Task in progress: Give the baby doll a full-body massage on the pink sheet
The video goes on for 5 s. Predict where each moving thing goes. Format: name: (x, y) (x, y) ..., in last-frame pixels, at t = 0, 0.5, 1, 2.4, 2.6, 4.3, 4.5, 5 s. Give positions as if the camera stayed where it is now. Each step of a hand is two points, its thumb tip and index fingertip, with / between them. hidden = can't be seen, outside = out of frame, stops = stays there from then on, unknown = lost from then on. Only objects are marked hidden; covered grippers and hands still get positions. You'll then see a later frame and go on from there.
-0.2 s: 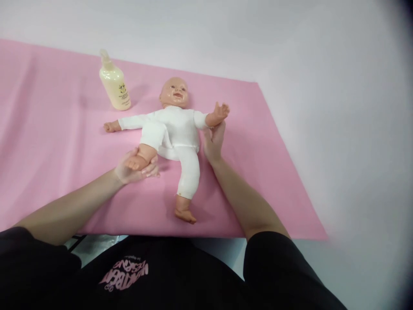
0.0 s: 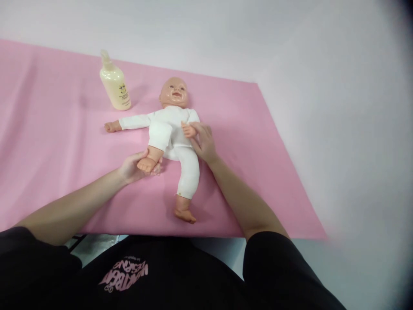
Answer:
left hand: (149, 148)/(159, 162) (145, 180)/(159, 189) (142, 187)/(154, 195) (137, 184)/(149, 194) (142, 151)/(150, 169) unknown
right hand: (190, 138)/(188, 124) (203, 127)/(210, 112) (216, 122)/(224, 114) (216, 121)/(224, 113) (202, 129)/(208, 116) (207, 125)/(212, 112) (191, 136)/(191, 122) (195, 132)/(196, 118)

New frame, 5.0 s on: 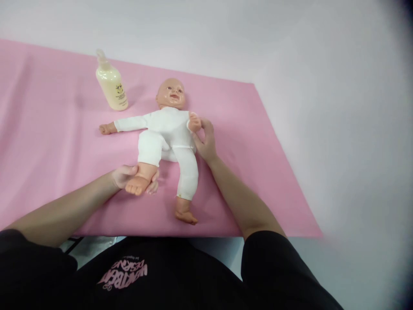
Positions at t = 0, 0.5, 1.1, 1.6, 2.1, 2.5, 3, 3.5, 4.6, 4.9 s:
left hand: (136, 168)/(149, 182) (140, 192)/(144, 200) (139, 142)/(147, 163) (140, 187)/(149, 195) (139, 168)/(151, 182) (146, 154)/(156, 170) (149, 196)/(157, 205) (142, 167)/(152, 180) (150, 197)/(157, 201) (143, 163)/(154, 179)
right hand: (192, 132)/(194, 118) (211, 124)/(216, 111) (186, 138)/(179, 128) (200, 127)/(206, 114) (203, 127)/(209, 114) (185, 138)/(181, 128) (205, 124)/(212, 113) (204, 125)/(210, 116) (211, 122)/(215, 117) (201, 127)/(206, 115)

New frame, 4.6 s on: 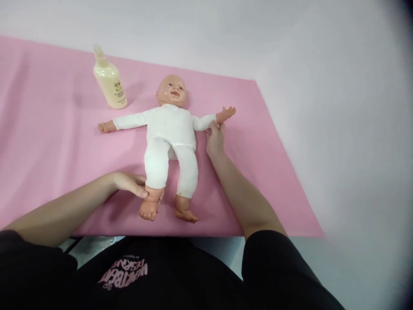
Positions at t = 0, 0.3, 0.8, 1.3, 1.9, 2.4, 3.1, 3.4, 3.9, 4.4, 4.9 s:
left hand: (149, 197)/(157, 200) (141, 162)/(154, 179) (146, 158)/(161, 172) (150, 195)/(155, 197) (143, 145)/(152, 165) (141, 180)/(155, 192) unknown
right hand: (212, 120)/(215, 116) (201, 125)/(206, 113) (187, 135)/(186, 124) (210, 120)/(214, 114) (186, 134)/(187, 122) (199, 124)/(204, 113) (201, 124)/(206, 113) (186, 134)/(186, 123) (197, 125)/(201, 113) (206, 121)/(211, 114) (185, 135)/(183, 124)

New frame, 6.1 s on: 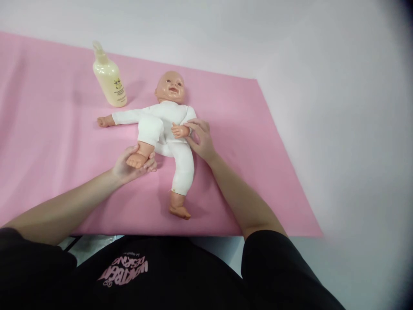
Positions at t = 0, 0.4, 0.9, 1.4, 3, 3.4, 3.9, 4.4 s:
left hand: (140, 143)/(146, 158) (147, 144)/(151, 159) (148, 147)/(153, 161) (144, 196)/(157, 197) (157, 165)/(158, 161) (153, 154)/(138, 155) (225, 104)/(219, 107) (225, 108)/(221, 123)
right hand: (184, 137)/(182, 126) (184, 136)/(179, 126) (183, 136)/(179, 127) (196, 126)/(201, 113) unknown

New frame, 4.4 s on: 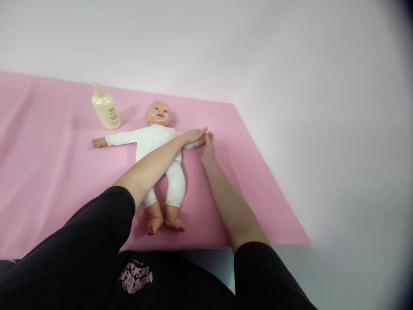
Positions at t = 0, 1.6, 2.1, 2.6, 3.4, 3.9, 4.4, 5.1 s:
left hand: (208, 128)/(207, 140) (208, 135)/(211, 139) (212, 138)/(206, 143) (210, 131)/(207, 141) (208, 131)/(206, 140) (206, 145)/(206, 141) unknown
right hand: (207, 130)/(203, 132) (202, 131)/(203, 131) (217, 131)/(204, 132) (214, 131)/(202, 131) (203, 140)/(204, 133) (213, 134)/(205, 130) (210, 130)/(204, 131) (203, 133)/(203, 131)

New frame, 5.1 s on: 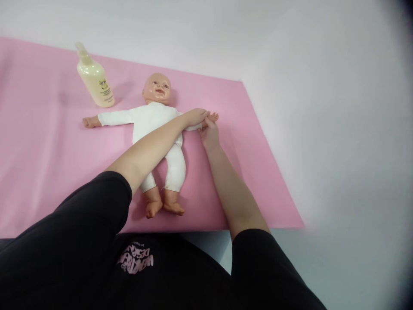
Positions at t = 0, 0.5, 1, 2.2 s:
right hand: (205, 115)/(206, 112) (217, 111)/(205, 113) (211, 112)/(206, 114) (215, 112)/(206, 114)

